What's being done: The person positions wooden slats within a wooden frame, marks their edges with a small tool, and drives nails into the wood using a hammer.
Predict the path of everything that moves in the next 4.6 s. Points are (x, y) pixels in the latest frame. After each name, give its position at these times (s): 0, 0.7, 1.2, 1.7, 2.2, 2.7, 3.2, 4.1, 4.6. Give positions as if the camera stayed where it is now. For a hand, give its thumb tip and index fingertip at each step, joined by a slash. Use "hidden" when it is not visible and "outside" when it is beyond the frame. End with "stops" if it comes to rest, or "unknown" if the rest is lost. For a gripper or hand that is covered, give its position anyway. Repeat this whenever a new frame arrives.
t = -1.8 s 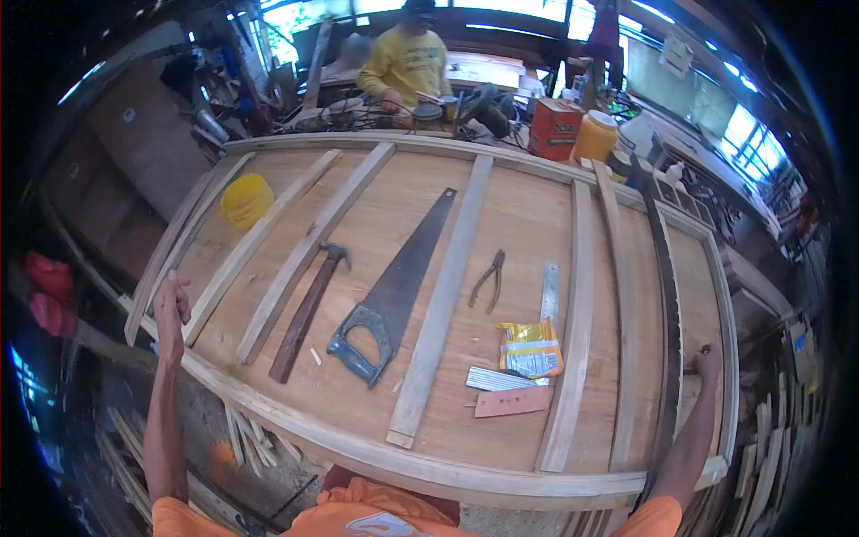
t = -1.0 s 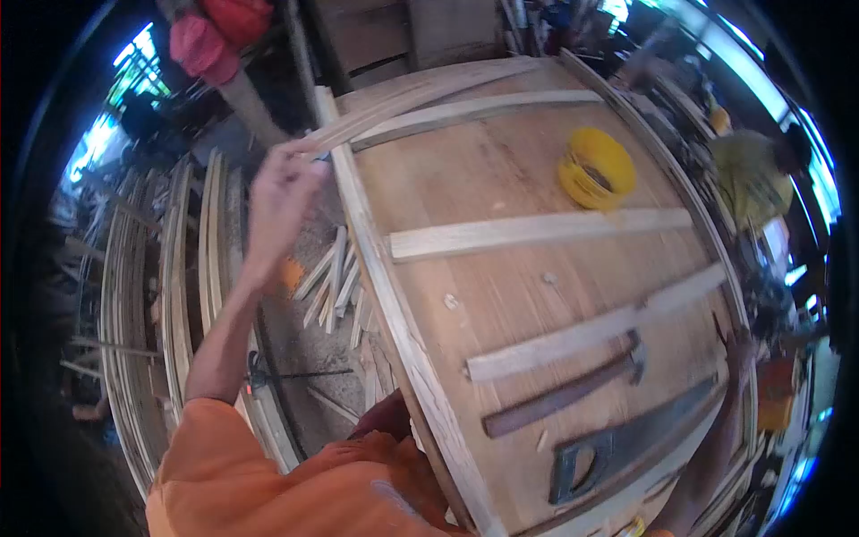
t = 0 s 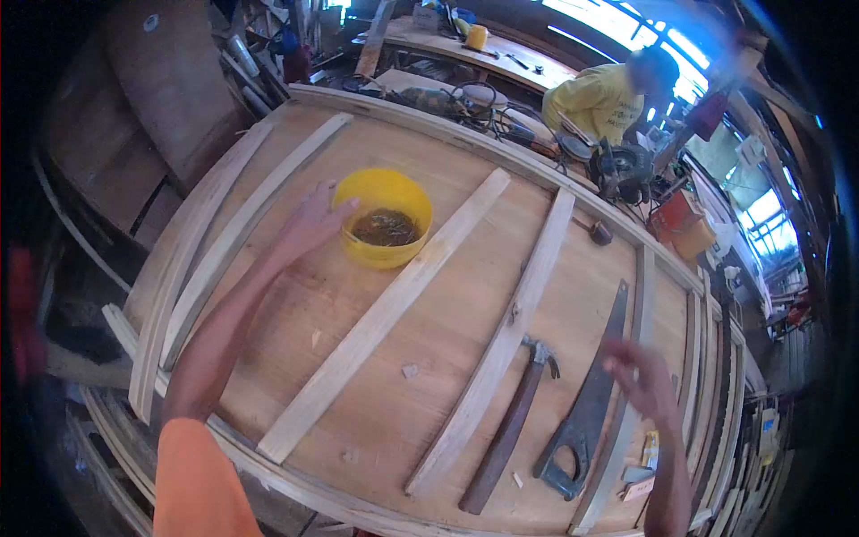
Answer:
yellow plastic nail container: (383, 217) (354, 235) (308, 237) (339, 254) (335, 248) stops
left hand: (346, 200)/(337, 192) (298, 216)/(304, 193) (284, 226)/(279, 217) (387, 212)/(402, 197) (608, 349)/(631, 321) (700, 486)/(711, 497) outside/(699, 536) (568, 452)/(573, 440) (625, 511)/(600, 508)
right hand: (609, 362)/(610, 345) (612, 417)/(608, 409) (679, 466)/(675, 454) (716, 527)/(712, 519) (531, 528)/(527, 523) (515, 536)/(513, 527) outside/(495, 536) outside/(501, 530) outside

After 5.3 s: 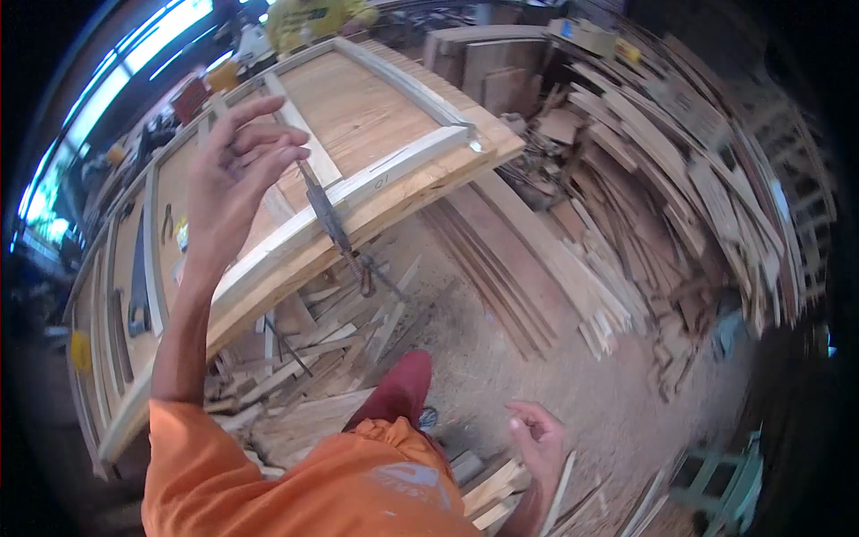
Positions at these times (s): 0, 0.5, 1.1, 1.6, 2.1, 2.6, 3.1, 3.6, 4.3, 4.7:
left hand: (291, 143)/(284, 99) (377, 78)/(374, 71) (347, 65)/(328, 63) (337, 58)/(319, 59) (336, 64)/(318, 64) (332, 66)/(318, 71) (331, 69)/(317, 74) (332, 73)/(316, 76) (362, 27)/(352, 31) (563, 122)/(572, 140)
right hand: (509, 420)/(509, 403) (599, 203)/(590, 197) (492, 23)/(489, 26) (459, 15)/(457, 20) (391, 9)/(391, 11) (362, 10)/(362, 10) (319, 36)/(320, 38) (316, 45)/(319, 44) (375, 3)/(363, 12) (490, 58)/(484, 74)

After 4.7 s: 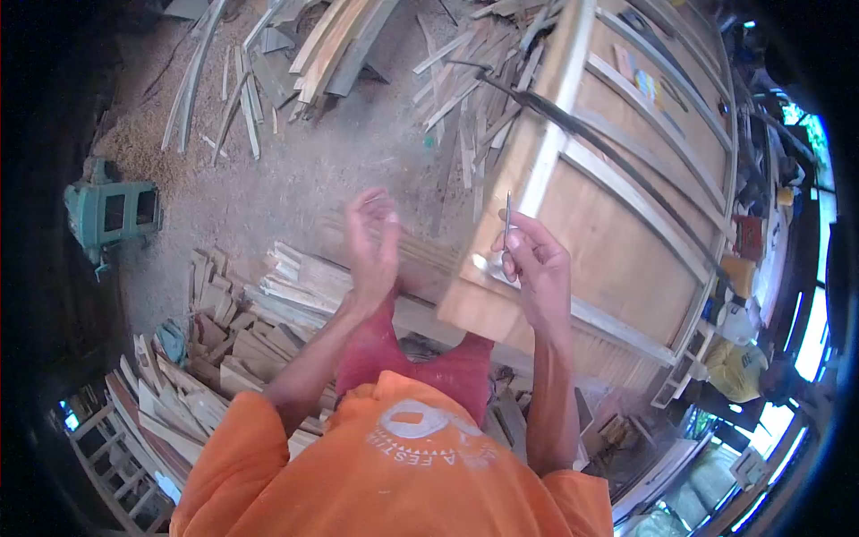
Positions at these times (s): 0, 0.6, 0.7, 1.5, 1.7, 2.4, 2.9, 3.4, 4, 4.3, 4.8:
claw hammer with wooden handle: (645, 7) (645, 7) (645, 7) (645, 7) (645, 7) (651, 16) (651, 7) (655, 9) (706, 39) (718, 65) (716, 77)
long steel nail: (507, 215) (352, 101) hidden hidden hidden (712, 20) (738, 87) (736, 96) stops
left hand: (395, 214)/(378, 188) (323, 115)/(343, 108) (343, 62)/(355, 63) outside outside (709, 18)/(712, 23) (740, 88)/(741, 90) stops
right hand: (509, 240)/(504, 221) (361, 89)/(363, 86) (384, 51)/(384, 46) outside outside (658, 0)/(658, 10) outside/(661, 9) outside/(661, 9) (702, 22)/(713, 39) (721, 52)/(729, 67) (724, 69)/(732, 81)

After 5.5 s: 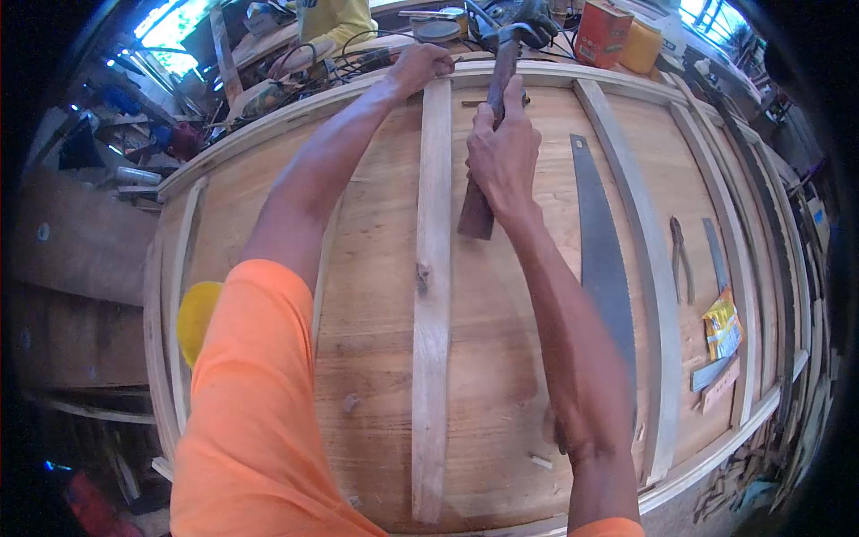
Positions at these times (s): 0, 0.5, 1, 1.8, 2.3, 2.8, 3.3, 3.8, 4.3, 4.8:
claw hammer with wooden handle: (493, 128) (507, 125) (499, 132) (494, 130) (484, 140) (487, 146) (497, 142) (496, 135) stops
right hand: (480, 106)/(507, 76) (503, 100)/(529, 76) (496, 110)/(519, 88) (486, 106)/(511, 84) (470, 120)/(504, 109) (483, 121)/(513, 101) (494, 113)/(515, 95) (494, 108)/(517, 88) stops

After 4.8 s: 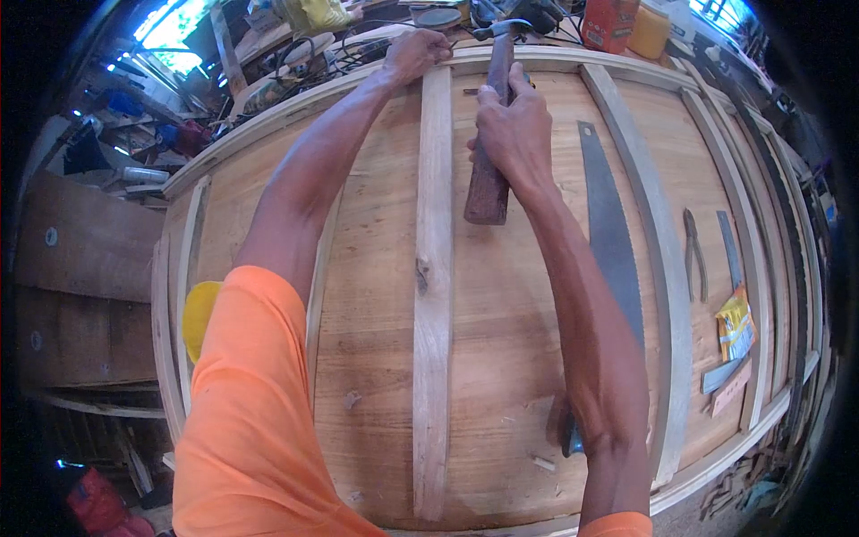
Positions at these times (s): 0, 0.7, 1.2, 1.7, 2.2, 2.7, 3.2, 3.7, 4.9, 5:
claw hammer with wooden handle: (494, 118) (480, 125) (554, 215) (500, 336) stops
metal pliers: (694, 251) (694, 251) (694, 251) (694, 251) (697, 247) (700, 244) (478, 71) (448, 68) stops
long steel nail: (452, 46) (456, 51) (418, 44) (395, 155) (397, 156) hidden hidden hidden hidden hidden
left hand: (452, 51)/(449, 44) (451, 52)/(450, 48) (399, 29)/(406, 38) (389, 156)/(384, 151) (391, 156)/(381, 145) (423, 172)/(395, 143) (433, 187)/(399, 149) (428, 187)/(395, 150) (426, 188)/(387, 148) (426, 186)/(387, 146)
right hand: (488, 91)/(516, 70) (475, 93)/(502, 70) (545, 223)/(553, 175) (660, 385)/(661, 367) (698, 265)/(713, 259) (705, 259)/(716, 257) (497, 81)/(497, 75) (464, 82)/(470, 73) (454, 72)/(460, 67) (455, 73)/(462, 71)

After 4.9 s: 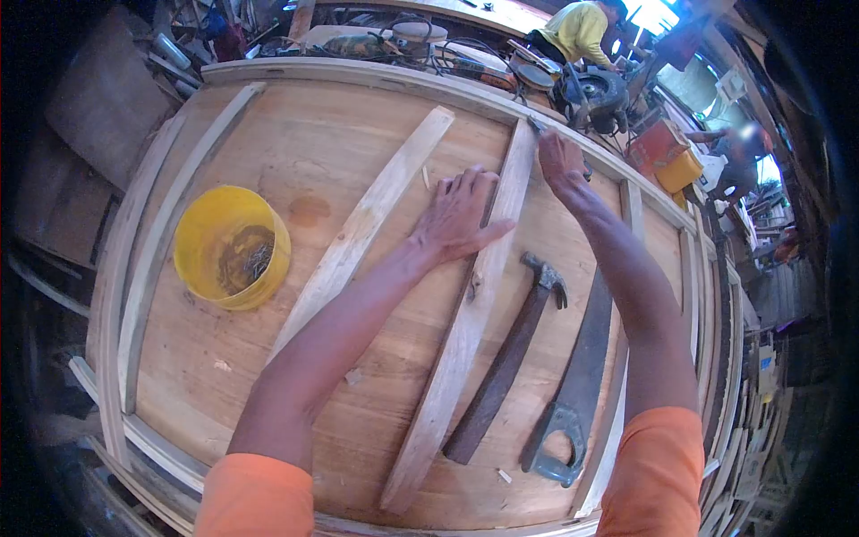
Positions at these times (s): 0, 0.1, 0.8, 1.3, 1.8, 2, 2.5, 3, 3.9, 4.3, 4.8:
metal pliers: (538, 129) (542, 129) (538, 129) (535, 126) (546, 129) (545, 129) (538, 127) (547, 124) (561, 135) (571, 140) (548, 135)
left hand: (509, 222)/(493, 173) (509, 220)/(493, 171) (511, 222)/(495, 174) (508, 224)/(492, 177) (508, 222)/(494, 177) (508, 223)/(495, 177) (506, 225)/(494, 179) (525, 236)/(498, 178) (519, 239)/(508, 181) (507, 244)/(501, 183) (509, 244)/(495, 183)
right hand: (547, 138)/(551, 136) (547, 140)/(550, 141) (545, 149)/(546, 148) (541, 144)/(542, 142) (556, 144)/(557, 142) (555, 146)/(558, 144) (552, 151)/(554, 147) (559, 134)/(563, 138) (571, 143)/(569, 145) (577, 150)/(575, 149) (562, 151)/(568, 149)

